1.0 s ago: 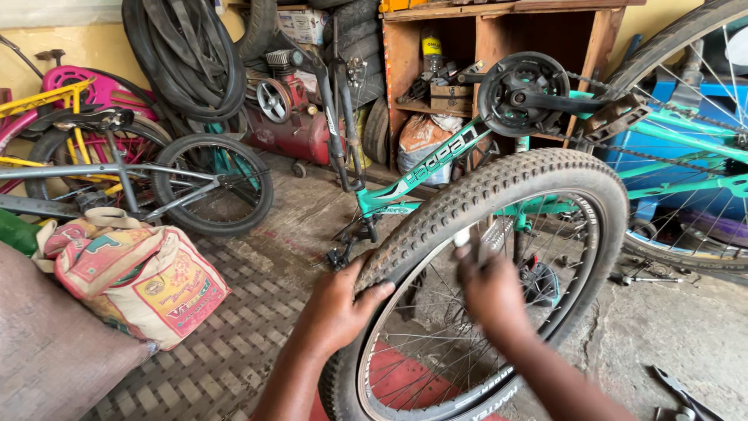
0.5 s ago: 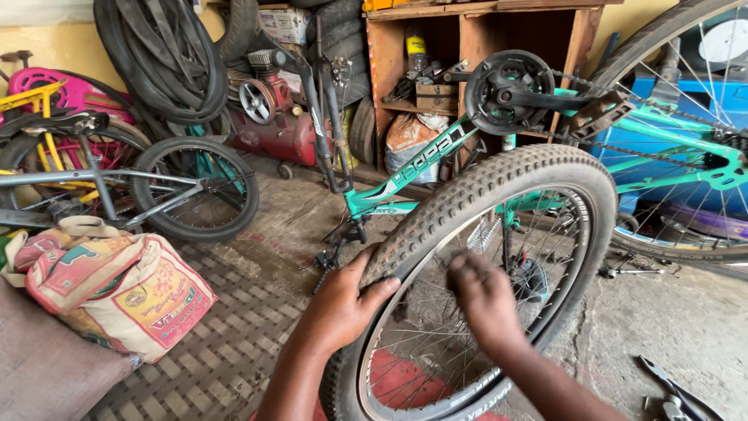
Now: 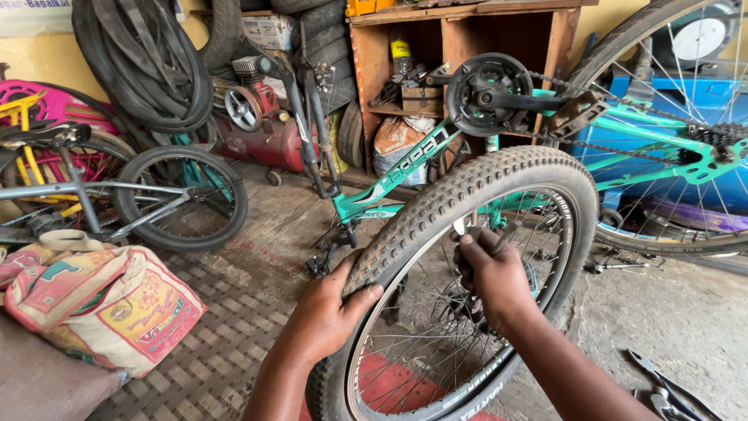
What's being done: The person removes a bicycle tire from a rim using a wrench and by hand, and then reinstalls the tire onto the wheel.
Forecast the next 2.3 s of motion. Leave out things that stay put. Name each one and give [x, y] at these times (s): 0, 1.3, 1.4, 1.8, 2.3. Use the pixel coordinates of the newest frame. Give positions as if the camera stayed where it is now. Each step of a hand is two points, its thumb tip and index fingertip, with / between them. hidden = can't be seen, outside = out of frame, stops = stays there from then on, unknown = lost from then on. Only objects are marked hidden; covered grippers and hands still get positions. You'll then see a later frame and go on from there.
bicycle wheel with knobby tire: [458, 292] [437, 301] [439, 300] [440, 301] [457, 269]
silver wrench: [466, 240] [536, 377] [536, 391] [536, 391] hidden
left hand: [379, 285]/[366, 254] [368, 297]/[343, 233] [368, 300]/[343, 235] [359, 324]/[333, 259] [331, 290]/[290, 241]
right hand: [466, 241]/[458, 250] [501, 328]/[507, 326] [502, 296]/[507, 294] [484, 248]/[484, 260] [432, 245]/[448, 241]

